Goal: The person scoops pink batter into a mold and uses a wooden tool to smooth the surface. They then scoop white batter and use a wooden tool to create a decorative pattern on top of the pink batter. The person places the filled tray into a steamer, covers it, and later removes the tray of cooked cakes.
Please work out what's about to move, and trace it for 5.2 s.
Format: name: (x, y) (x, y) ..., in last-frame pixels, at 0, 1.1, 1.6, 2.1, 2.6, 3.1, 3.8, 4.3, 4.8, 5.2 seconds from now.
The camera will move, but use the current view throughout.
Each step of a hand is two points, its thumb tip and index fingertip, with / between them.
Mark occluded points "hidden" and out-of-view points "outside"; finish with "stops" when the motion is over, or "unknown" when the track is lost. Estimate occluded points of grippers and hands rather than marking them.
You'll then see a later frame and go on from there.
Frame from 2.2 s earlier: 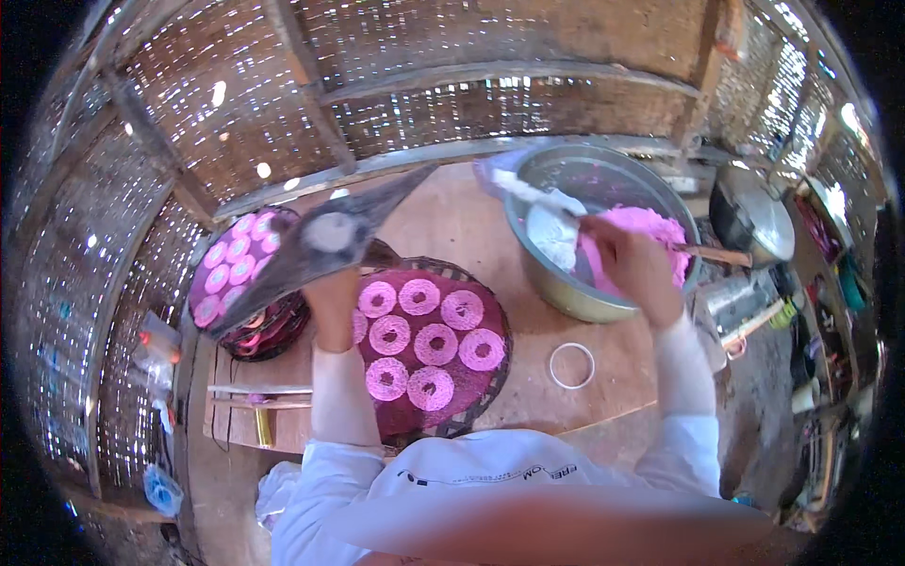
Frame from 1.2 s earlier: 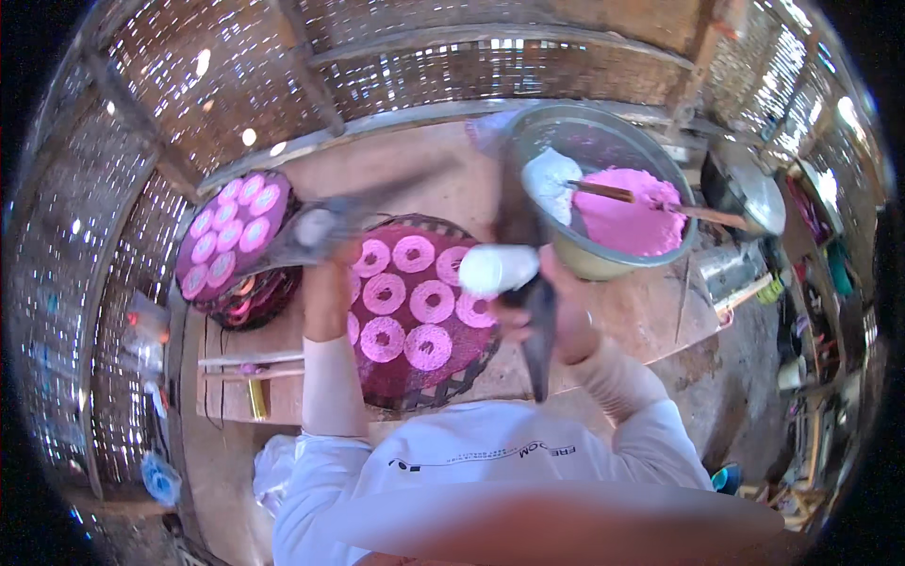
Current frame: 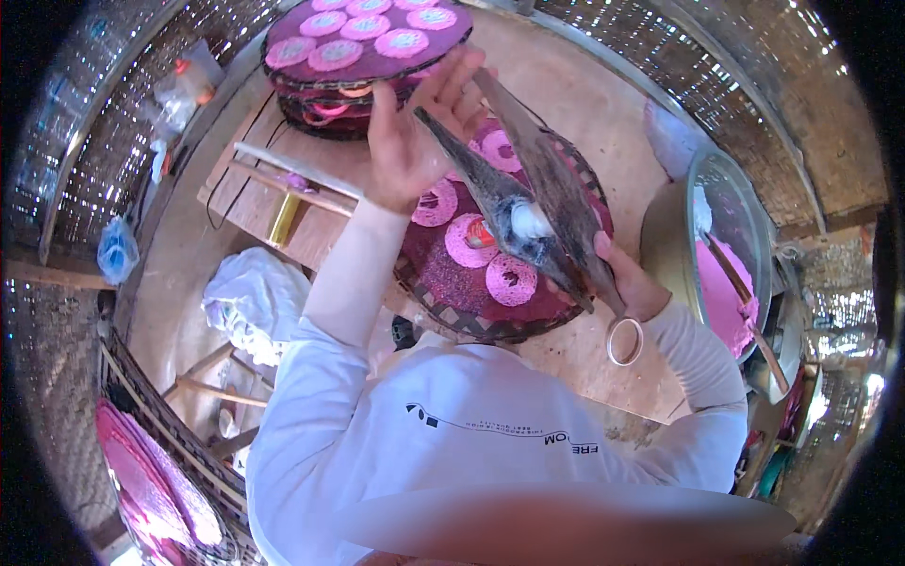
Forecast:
wooden press mold with a hollow barrel: (498, 215) (469, 213) (520, 258) (523, 255) (566, 235) (564, 217) (600, 271) (613, 224) (602, 224) (577, 168)
wooden press handle with a white plunger: (554, 195) (494, 193) (550, 243) (547, 238) (580, 210) (575, 191) (615, 255) (629, 206) (614, 203) (592, 151)
left hand: (412, 96)/(484, 71) (389, 117)/(409, 135) (456, 141)/(459, 174) (464, 145)/(468, 174) (513, 111)/(512, 136) (518, 102)/(517, 127) (584, 149)/(573, 171) (584, 97)/(587, 118) (572, 107)/(566, 127) (542, 52)/(539, 73)
right hand: (598, 228)/(550, 242) (543, 213)/(537, 246) (592, 257)/(566, 289) (589, 258)/(574, 289) (615, 227)/(596, 266) (616, 219)/(596, 250) (640, 278)/(616, 312) (652, 234)/(634, 272) (637, 228)/(629, 269) (625, 175)/(611, 221)

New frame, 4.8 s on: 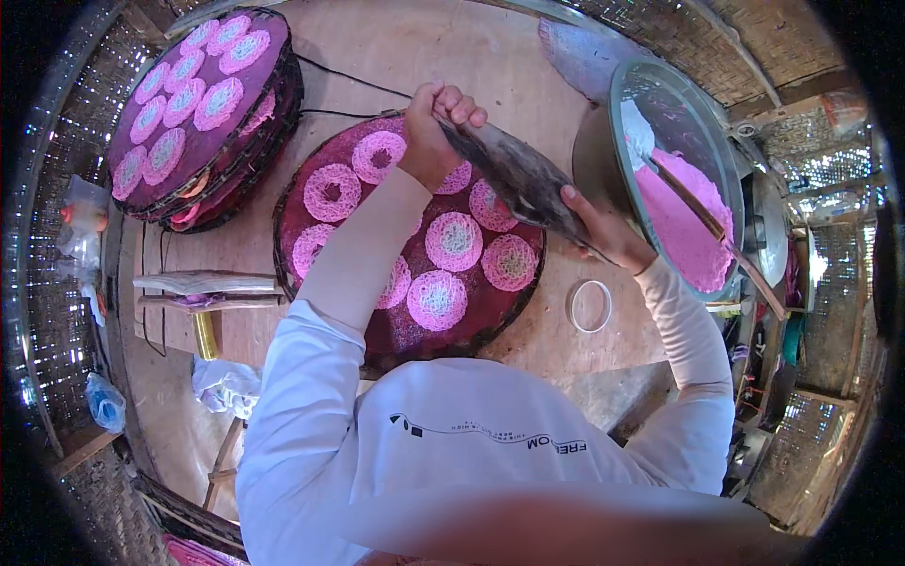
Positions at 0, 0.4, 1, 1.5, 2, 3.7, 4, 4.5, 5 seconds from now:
wooden press mold with a hollow barrel: (518, 202) (462, 153) (443, 150) (400, 199) (396, 190) (467, 377) (330, 311) (353, 254) (377, 226)
wooden press handle with a white plunger: (525, 173) (474, 125) (451, 125) (398, 170) (394, 164) (596, 222) (427, 117) (396, 117) (401, 124)
wooden spatula coated in white batter: (683, 195) (683, 195) (683, 195) (683, 195) (683, 195) (683, 195) (689, 202) (695, 141) (665, 140)
left hand: (436, 76)/(436, 103) (371, 31)/(375, 58) (346, 63)/(351, 85) (271, 117)/(282, 142) (264, 124)/(278, 148) (533, 335)/(548, 271) (376, 172)/(331, 126) (398, 158)/(367, 124) (392, 164)/(367, 133)
right hand: (562, 191)/(568, 238) (526, 137)/(528, 193) (498, 133)/(515, 175) (451, 173)/(459, 196) (437, 165)/(462, 193) (717, 179)/(695, 170) (654, 165)/(655, 168) (692, 142)/(690, 145) (659, 144)/(657, 144)

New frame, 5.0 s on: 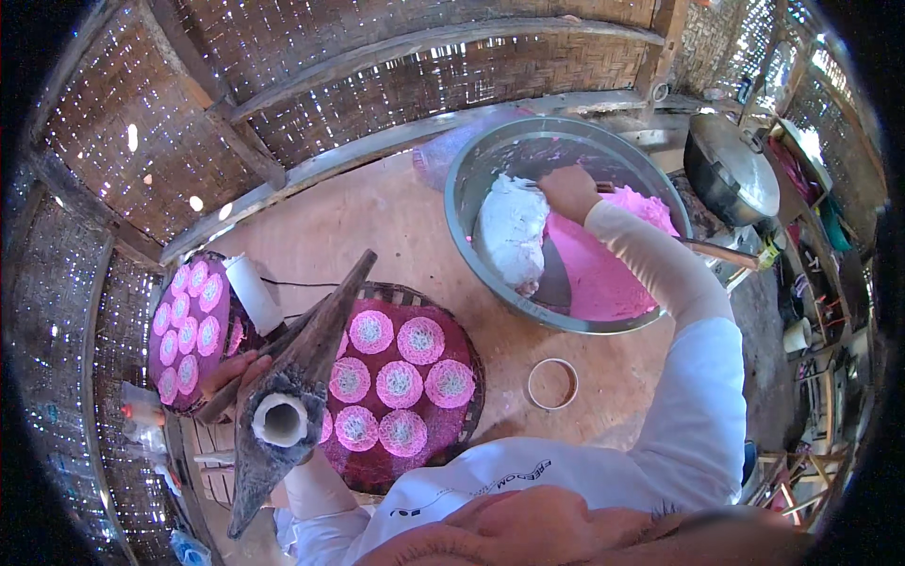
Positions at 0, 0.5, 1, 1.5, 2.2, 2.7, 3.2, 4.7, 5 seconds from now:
wooden press mold with a hollow barrel: (286, 406) (294, 387) (326, 342) (321, 345) (296, 317) (258, 318) (194, 440) (369, 468) (306, 441)
wooden press handle with a white plunger: (274, 344) (266, 332) (274, 312) (267, 301) (243, 302) (208, 315) (277, 396) (363, 459) (294, 411)
wooden spatula coated in white batter: (549, 187) (546, 243) (466, 356) (372, 411) (397, 388) (408, 404) (587, 223) (529, 287) (529, 287)
left hand: (282, 367)/(256, 359) (291, 352)/(265, 336) (313, 330)/(301, 306) (329, 321)/(303, 310) (278, 300)/(272, 300) (202, 330)/(221, 283) (218, 437)/(182, 399) (396, 470)/(382, 455) (326, 448)/(297, 413)
right hand: (550, 192)/(551, 192) (560, 242)/(560, 241) (514, 343)/(501, 352) (443, 380)/(433, 353) (462, 388)/(456, 367) (467, 387)/(461, 366) (543, 210)/(546, 212) (390, 494)/(347, 431) (328, 442)/(340, 436)

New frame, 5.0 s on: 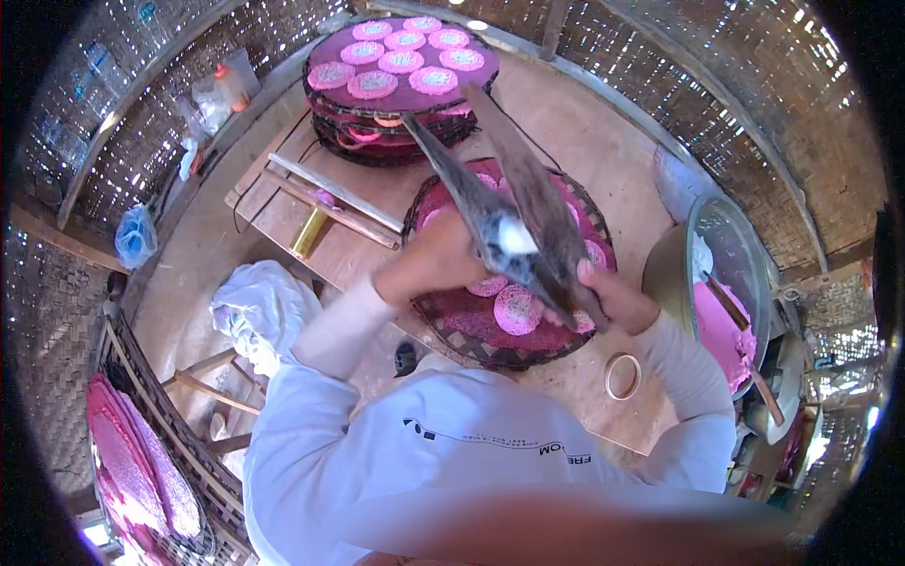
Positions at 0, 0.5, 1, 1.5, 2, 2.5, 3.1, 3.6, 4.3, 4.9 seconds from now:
wooden press mold with a hollow barrel: (495, 241) (448, 200) (433, 210) (460, 174) (482, 178) (485, 151) (536, 171) (541, 153) (632, 168) (633, 174)
wooden press handle with a white plunger: (544, 212) (487, 173) (447, 185) (472, 149) (486, 156) (496, 133) (541, 153) (546, 135) (616, 161) (617, 176)
red mesh liner with pink and white cakes: (506, 276) (506, 276) (506, 276) (506, 276) (506, 276) (506, 276) (506, 276) (506, 276) (506, 276) (514, 254)
left hand: (513, 263)/(514, 214) (338, 103)/(395, 98) (358, 139)/(371, 153) (373, 102)/(388, 116) (401, 108)/(412, 123) (398, 80)/(422, 97) (472, 93)/(476, 111) (468, 75)/(486, 90) (414, 210)/(416, 191) (421, 192)/(416, 187)
right hand: (578, 263)/(534, 266) (527, 182)/(511, 223) (495, 190)/(502, 233) (526, 158)/(516, 185) (528, 160)/(519, 181) (540, 145)/(524, 171) (574, 167)/(571, 207) (580, 155)/(577, 183) (618, 180)/(647, 196) (609, 251)/(613, 244)

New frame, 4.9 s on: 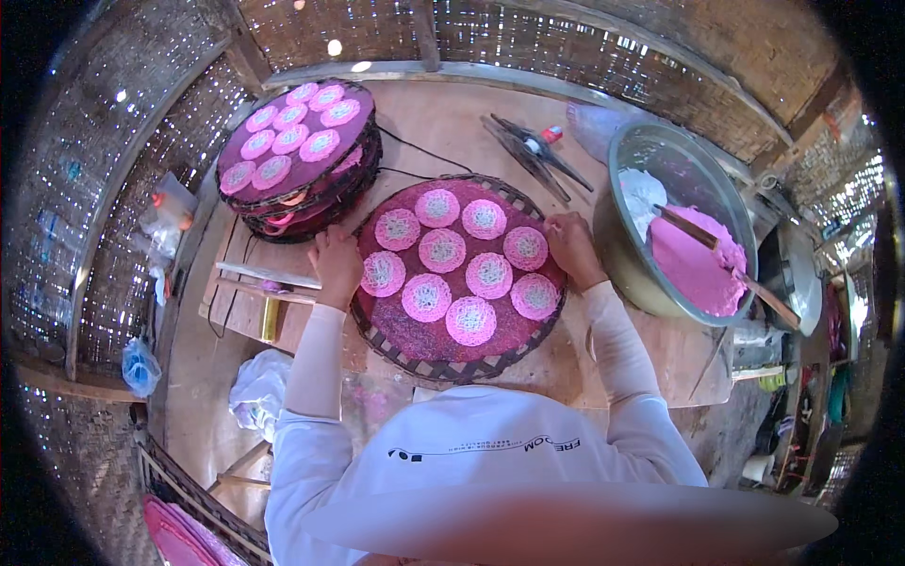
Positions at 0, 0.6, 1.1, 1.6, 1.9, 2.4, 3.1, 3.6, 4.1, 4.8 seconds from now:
red mesh liner with pink and white cakes: (457, 269) (454, 269) (456, 267) (463, 258) (445, 218) (301, 132) stops
left hand: (352, 247)/(348, 244) (360, 247)/(356, 246) (364, 250)/(358, 240) (363, 237)/(362, 228) (320, 196)/(322, 189) (207, 156)/(209, 155) (219, 198)/(204, 188) (418, 348)/(416, 331) (600, 452)/(619, 436) (730, 405)/(735, 395)
right hand: (547, 228)/(550, 219) (551, 223)/(542, 218) (557, 234)/(556, 237) (569, 226)/(569, 222) (573, 148)/(576, 147) (383, 48)/(389, 47) (384, 91)/(389, 89) (545, 354)/(546, 349) (610, 466)/(611, 461) (781, 371)/(781, 368)

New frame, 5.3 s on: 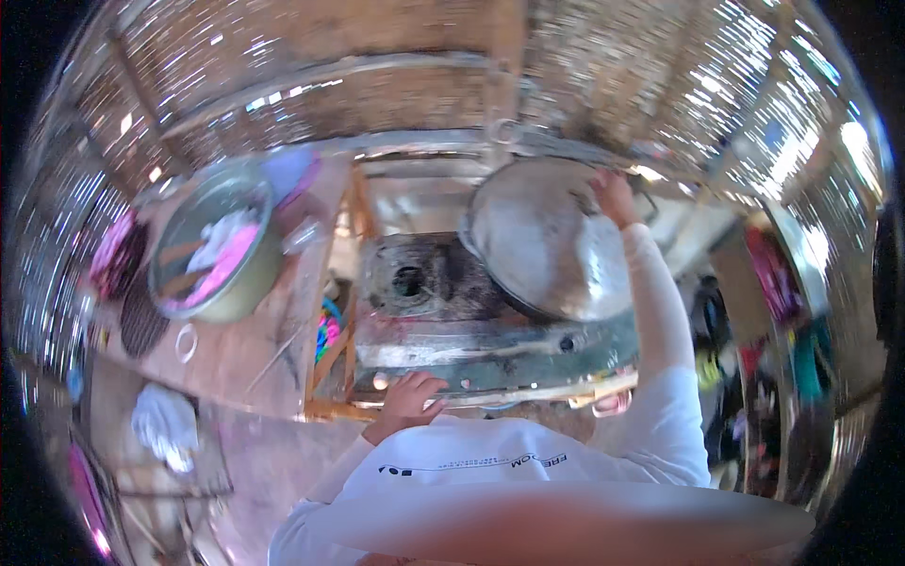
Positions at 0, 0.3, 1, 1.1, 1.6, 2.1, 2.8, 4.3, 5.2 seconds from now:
large domed metal lid: (552, 238) (554, 239) (398, 103) (360, 111) (328, 221) (336, 241) (347, 249) (364, 244) (364, 244)
black lifting cord: hidden hidden hidden hidden (546, 242) (546, 242) (546, 242) (494, 173) hidden
black lifting cord: hidden hidden hidden hidden (611, 227) (611, 227) (611, 227) (579, 229) (665, 206)
left hand: (443, 403)/(445, 385) (421, 408)/(416, 392) (384, 402)/(377, 386) (376, 404)/(368, 388) (347, 434)/(337, 417) (357, 422)/(351, 404) (441, 363)/(439, 353) (490, 156)/(499, 157) (472, 130)/(479, 148)
right hand: (599, 186)/(604, 175) (579, 173)/(585, 179) (467, 21)/(467, 27) (425, 43)/(429, 52) (384, 176)/(392, 188) (380, 199)/(383, 203) (390, 241)/(400, 225) (589, 231)/(588, 231) (682, 174)/(681, 162)

